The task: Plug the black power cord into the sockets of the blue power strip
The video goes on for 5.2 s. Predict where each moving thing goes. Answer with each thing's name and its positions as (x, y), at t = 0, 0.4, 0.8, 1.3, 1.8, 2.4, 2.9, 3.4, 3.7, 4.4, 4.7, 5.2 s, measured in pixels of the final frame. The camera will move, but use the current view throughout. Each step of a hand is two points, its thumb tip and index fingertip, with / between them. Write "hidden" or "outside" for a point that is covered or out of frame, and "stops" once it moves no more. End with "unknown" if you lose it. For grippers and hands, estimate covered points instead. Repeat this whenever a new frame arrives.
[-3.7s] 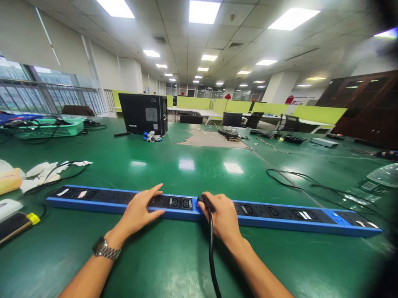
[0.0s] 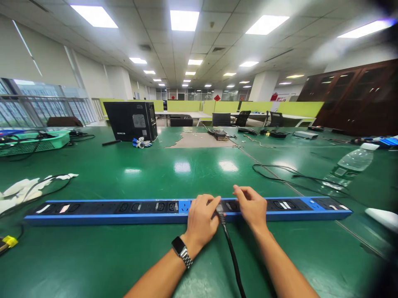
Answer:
black power cord with plug: (222, 217) (228, 213) (228, 212) (199, 199) (139, 213) (142, 212) (184, 210) (185, 214) (235, 192) (232, 204) (231, 206) (228, 213)
left hand: (219, 212)/(224, 199) (222, 207)/(224, 200) (225, 210)/(225, 203) (200, 192)/(196, 184) (148, 208)/(149, 199) (149, 208)/(150, 199) (186, 208)/(187, 198) (181, 215)/(179, 188) (183, 218)/(179, 188) (183, 217)/(181, 192) (183, 218)/(181, 193) (191, 217)/(190, 197)
right hand: (233, 188)/(233, 194) (236, 190)/(234, 197) (236, 190)/(234, 198) (232, 190)/(233, 198) (231, 189)/(232, 197) (231, 190)/(232, 197) (231, 189)/(231, 196) (184, 212)/(181, 199) (223, 193)/(224, 185) (224, 204)/(223, 197) (223, 206)/(222, 198) (217, 213)/(222, 194)

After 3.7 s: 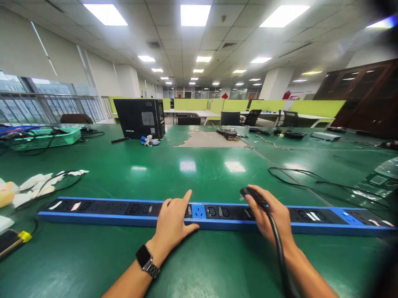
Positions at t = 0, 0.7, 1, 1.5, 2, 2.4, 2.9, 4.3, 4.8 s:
black power cord with plug: (258, 199) (253, 211) (252, 214) (247, 221) (249, 219) (150, 213) (155, 216) (203, 212) (203, 211)
left hand: (196, 223)/(191, 191) (196, 222)/(194, 195) (196, 224)/(194, 196) (206, 224)/(204, 201) (243, 213)/(248, 205) (156, 207)/(156, 197) (161, 221)/(160, 195) (162, 222)/(155, 189) (162, 220)/(158, 193)
right hand: (243, 199)/(243, 190) (244, 211)/(241, 203) (242, 213)/(240, 204) (235, 220)/(239, 199) (240, 220)/(241, 199) (230, 224)/(238, 202) (206, 224)/(209, 203) (200, 210)/(195, 199) (198, 211)/(197, 202)

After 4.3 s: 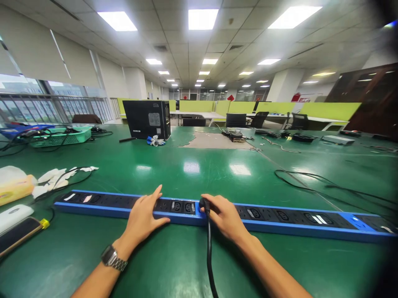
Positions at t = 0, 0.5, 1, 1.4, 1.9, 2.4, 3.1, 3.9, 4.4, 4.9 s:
black power cord with plug: (207, 209) (208, 209) (205, 214) (204, 214) (247, 214) (250, 219) (210, 211) (206, 215) (159, 207) (160, 212)
left hand: (168, 217)/(162, 186) (168, 216)/(164, 189) (168, 215)/(165, 192) (199, 216)/(203, 199) (245, 212)/(247, 203) (226, 224)/(225, 198) (184, 219)/(181, 194) (205, 215)/(210, 203) (169, 201)/(168, 191) (167, 218)/(165, 189)
right hand: (205, 207)/(200, 196) (203, 208)/(201, 199) (204, 214)/(197, 202) (261, 194)/(257, 191) (255, 194)/(252, 191) (245, 224)/(236, 202) (201, 209)/(202, 200) (210, 225)/(210, 199) (208, 223)/(209, 200) (196, 216)/(198, 199)

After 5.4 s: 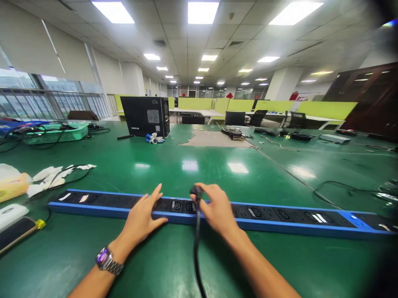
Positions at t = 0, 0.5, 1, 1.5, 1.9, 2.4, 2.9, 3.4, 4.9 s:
black power cord with plug: (198, 200) (205, 213) (216, 209) (257, 216) (258, 215) (251, 215) (256, 206) (206, 210) (155, 200)
left hand: (165, 217)/(161, 184) (169, 213)/(166, 190) (212, 207)/(217, 199) (247, 214)/(249, 205) (246, 213)/(249, 207) (192, 214)/(191, 199) (187, 216)/(184, 195) (187, 217)/(185, 196) (164, 199)/(164, 186)
right hand: (191, 198)/(191, 190) (203, 212)/(200, 203) (235, 223)/(237, 201) (242, 219)/(241, 196) (248, 218)/(243, 199) (243, 214)/(241, 201) (243, 200)/(241, 196) (204, 207)/(205, 204) (203, 222)/(208, 199)

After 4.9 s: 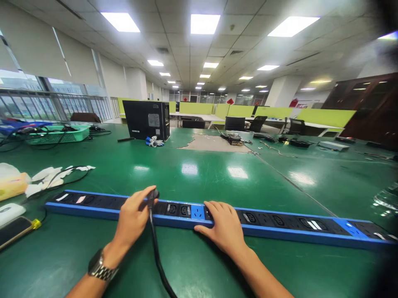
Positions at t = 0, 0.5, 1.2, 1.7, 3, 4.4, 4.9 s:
black power cord with plug: (151, 202) (157, 211) (156, 213) (219, 198) (204, 209) (246, 220) (237, 210)
left hand: (160, 201)/(160, 189) (160, 209)/(163, 199) (153, 218)/(160, 190) (161, 217)/(159, 188) (201, 210)/(208, 201) (202, 227)/(203, 202) (173, 220)/(171, 196)
right hand: (198, 226)/(204, 203) (197, 226)/(203, 203) (156, 217)/(158, 199) (206, 192)/(204, 191) (258, 195)/(252, 195) (243, 220)/(235, 206) (225, 205)/(224, 198)

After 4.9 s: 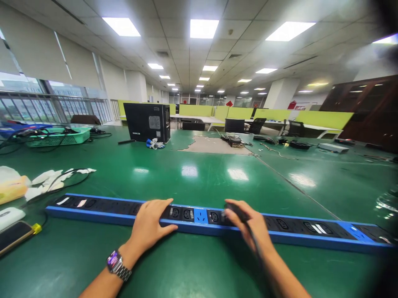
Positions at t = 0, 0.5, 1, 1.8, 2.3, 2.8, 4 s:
black power cord with plug: (239, 214) (202, 218) (201, 221) (200, 216) (153, 213) (159, 217) (159, 218)
left hand: (174, 225)/(172, 200) (173, 226)/(173, 202) (173, 225)/(173, 202) (204, 209)/(206, 201) (162, 211)/(164, 200) (159, 217)/(166, 200) (156, 219)/(161, 201)
right hand: (227, 209)/(226, 202) (196, 215)/(197, 209) (195, 226)/(195, 206) (207, 228)/(210, 205) (204, 231)/(209, 208) stops

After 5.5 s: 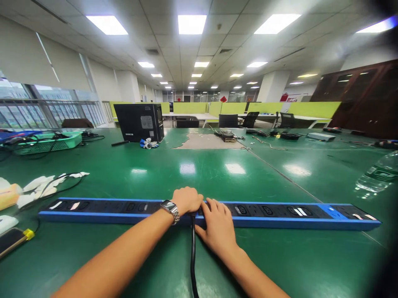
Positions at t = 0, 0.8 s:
right hand: (197, 222)/(201, 202) (184, 211)/(189, 203)

